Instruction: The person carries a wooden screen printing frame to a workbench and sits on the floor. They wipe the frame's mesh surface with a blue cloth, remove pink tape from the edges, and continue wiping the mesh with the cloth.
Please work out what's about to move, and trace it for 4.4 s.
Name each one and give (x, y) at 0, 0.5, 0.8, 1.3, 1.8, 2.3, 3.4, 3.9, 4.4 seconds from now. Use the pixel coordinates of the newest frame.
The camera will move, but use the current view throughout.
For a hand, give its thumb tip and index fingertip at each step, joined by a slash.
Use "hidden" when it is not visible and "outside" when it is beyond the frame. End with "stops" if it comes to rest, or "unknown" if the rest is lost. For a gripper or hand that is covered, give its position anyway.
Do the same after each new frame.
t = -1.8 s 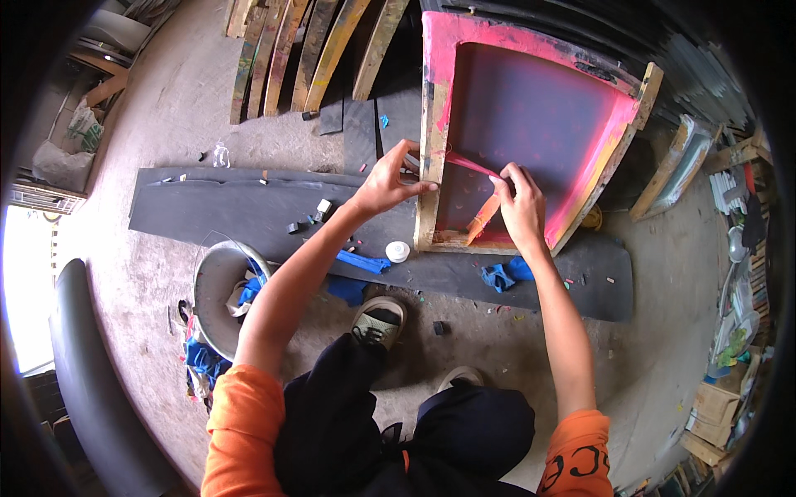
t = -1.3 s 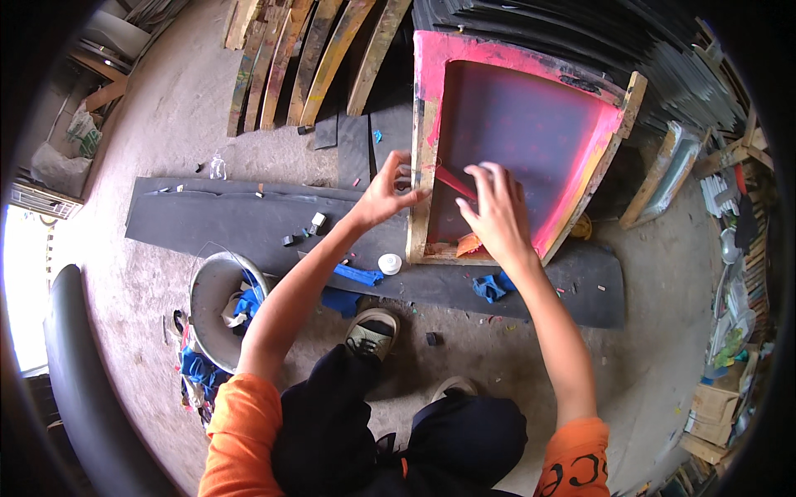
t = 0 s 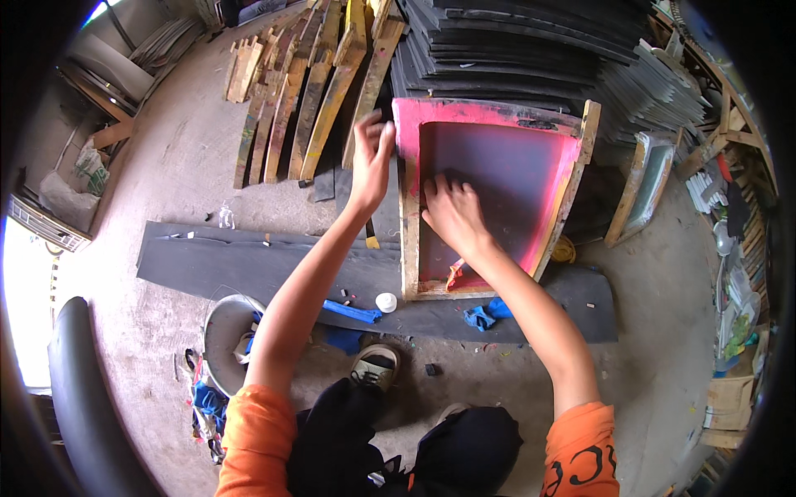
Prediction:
pink-stained wooden screen printing frame: (489, 193) (503, 222) (524, 237) (526, 238) (507, 240) (501, 232) (496, 231) (497, 228) (508, 222)
long pink and orange tape strip: (442, 236) (438, 261) (453, 276) (460, 262) (443, 255) (429, 229) (450, 237) (457, 227) (448, 238)
left hand: (395, 130)/(384, 119) (402, 133)/(396, 136) (415, 159)/(414, 158) (430, 165)/(427, 162) (381, 142)/(393, 140) (396, 133)/(394, 137) (375, 138)/(382, 149) (392, 128)/(400, 138) (397, 117)/(405, 130)
right hand: (433, 206)/(436, 190) (435, 237)/(440, 236) (463, 254)/(464, 250) (459, 268)/(467, 243) (485, 276)/(490, 245) (427, 193)/(428, 210) (461, 230)/(461, 246) (478, 244)/(476, 219) (436, 171)/(441, 168)

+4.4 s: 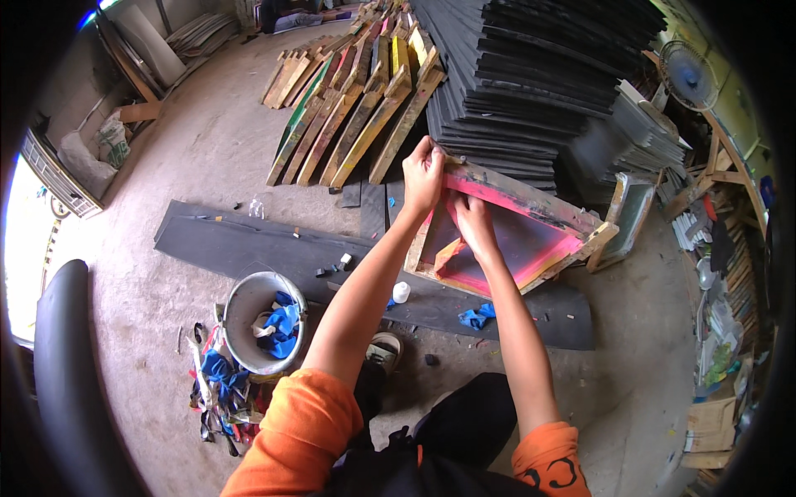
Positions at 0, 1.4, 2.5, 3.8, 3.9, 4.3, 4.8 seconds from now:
long pink and orange tape strip: (458, 236) (514, 244) (483, 249) (500, 243) (498, 243) (501, 253) (515, 274)
left hand: (435, 147)/(438, 157) (428, 129)/(431, 147) (492, 166)/(472, 141) (491, 175)/(470, 145) (489, 175)/(470, 145) (535, 181)/(489, 173) (535, 160)/(494, 158)
right hand: (455, 188)/(457, 187) (517, 248)/(512, 250) (490, 194)/(507, 194) (520, 234)/(538, 224) (506, 204)/(528, 205) (522, 196)/(520, 205) (525, 270)/(523, 271)

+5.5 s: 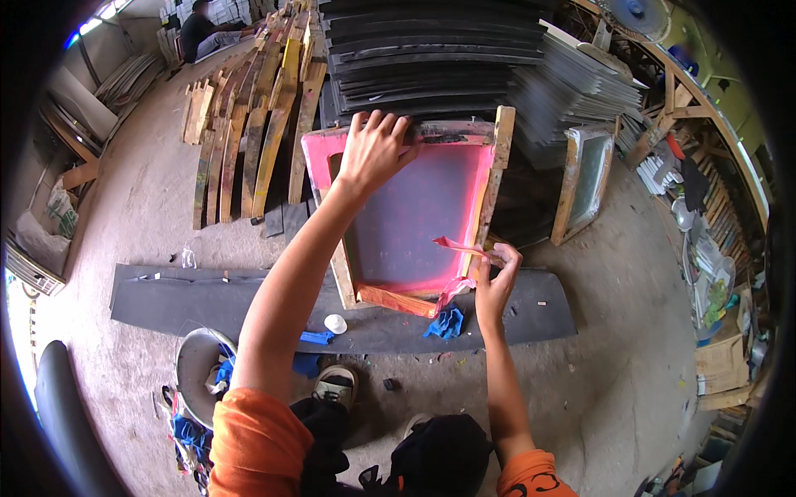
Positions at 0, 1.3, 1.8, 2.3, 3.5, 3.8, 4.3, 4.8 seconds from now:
pink-stained wooden screen printing frame: (410, 211) (421, 199) (415, 203) (421, 205) (402, 201) (396, 207) (416, 226) (428, 243)
long pink and orange tape strip: (463, 280) (390, 291) (526, 257) (398, 292) (417, 280) (417, 279) (417, 284) (437, 280)
left hand: (419, 144)/(402, 121) (358, 302)/(347, 269) (357, 302)/(343, 266) (358, 303)/(346, 268) (334, 236)/(305, 209) (343, 144)/(333, 114) (403, 158)/(371, 126) (419, 211)/(395, 163)
right hand: (486, 257)/(499, 246) (383, 293)/(386, 285) (532, 211)/(540, 211) (389, 303)/(405, 283) (416, 277)/(424, 275) (417, 280)/(422, 276) (413, 286)/(418, 277) (441, 284)/(438, 283)

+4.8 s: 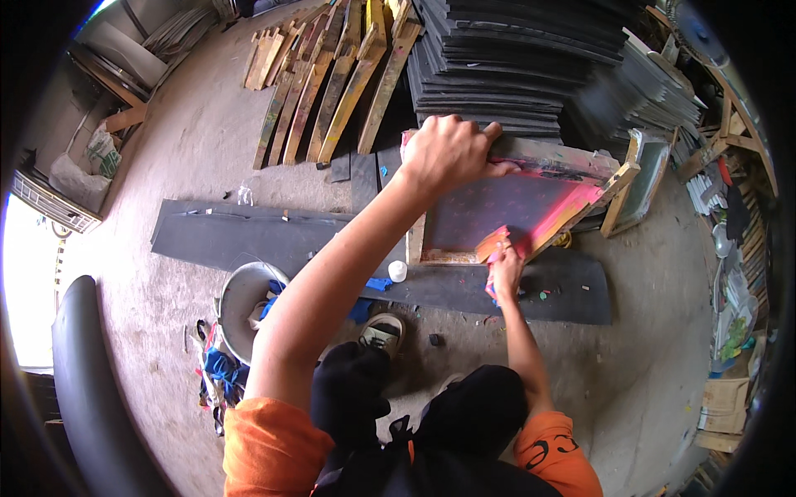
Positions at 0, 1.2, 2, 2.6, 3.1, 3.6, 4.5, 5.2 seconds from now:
pink-stained wooden screen printing frame: (504, 205) (496, 192) (479, 182) stops
long pink and orange tape strip: (495, 246) (557, 222) (539, 252) (557, 252) (474, 266) (405, 264) (183, 351) (217, 363)
left hand: (507, 173)/(489, 127) (491, 139)/(487, 112) (451, 163)/(458, 137) (525, 319)/(524, 251) (408, 311)/(395, 299) (338, 310)/(334, 302) (186, 366)/(163, 361) (205, 385)/(199, 376)
right hand: (498, 250)/(496, 249) (579, 214)/(574, 230) (557, 248)/(557, 249) (574, 264)/(563, 247) (507, 249)/(540, 220) (452, 256)/(452, 223) (201, 336)/(192, 334) (214, 345)/(205, 334)

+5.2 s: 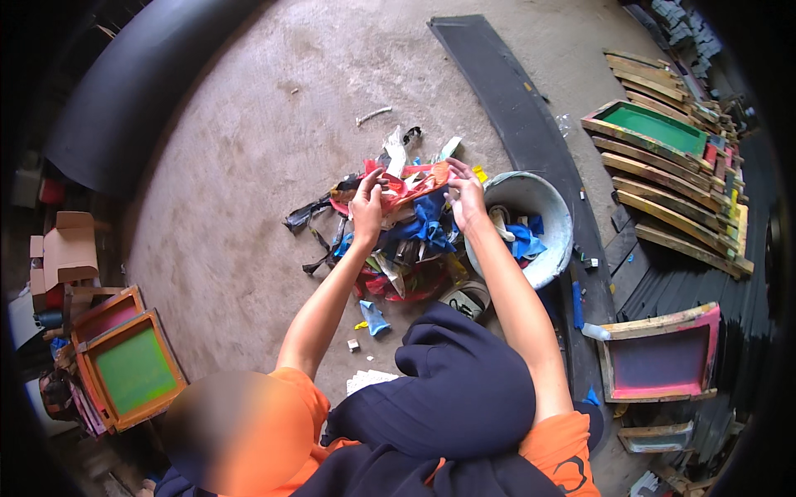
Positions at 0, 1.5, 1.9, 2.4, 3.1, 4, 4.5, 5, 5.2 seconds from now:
long pink and orange tape strip: (408, 184) (423, 189) stops
left hand: (378, 186)/(381, 170) (600, 383)/(605, 376) (605, 393)/(611, 386) (614, 382)/(618, 381) (613, 387)/(618, 387) (651, 381)/(649, 381) (635, 395)/(646, 384) (627, 389)/(631, 383) (633, 382)/(634, 379)
right hand: (449, 182)/(448, 159) (598, 395)/(607, 394) (596, 393)/(605, 391) (601, 391)/(612, 392) (607, 387)/(619, 392) (626, 390)/(630, 390) (635, 391)/(634, 388) stops

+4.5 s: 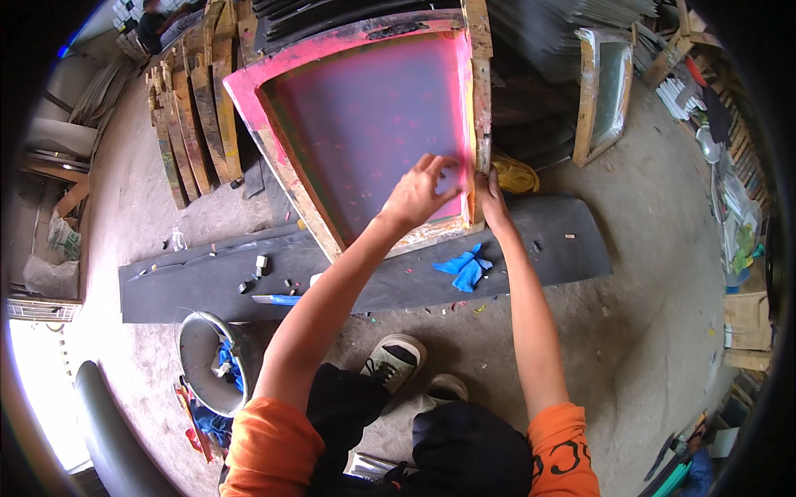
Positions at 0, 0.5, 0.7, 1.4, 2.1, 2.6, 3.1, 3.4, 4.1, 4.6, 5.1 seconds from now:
pink-stained wooden screen printing frame: (373, 134) (373, 139) (371, 136) (378, 139) (370, 149) (383, 188) (411, 228) (409, 220) (386, 173) (369, 148) (352, 194)
shorter pink and orange tape strip: (464, 143) (467, 144) (462, 153) (419, 132) (461, 144) (478, 188) (508, 216) (524, 233) (510, 196) (474, 176) (402, 59)
left hand: (463, 193)/(451, 164) (466, 193)/(456, 184) (451, 184)/(446, 181) (396, 147)/(384, 139) (348, 36)/(349, 11) (427, 86)/(395, 31) (489, 186)/(422, 115) (491, 165)/(424, 97) (390, 66)/(387, 41) (356, 55)/(364, 21) (283, 152)/(299, 114)
right hand: (478, 170)/(485, 160) (475, 174)/(486, 166) (473, 174)/(479, 164) (483, 154)/(486, 148) (467, 110)/(460, 113) (486, 152)/(489, 155) (519, 194)/(509, 192) (538, 240)/(526, 231) (503, 221)/(492, 216) (464, 191)/(453, 196) (350, 188)/(343, 158)

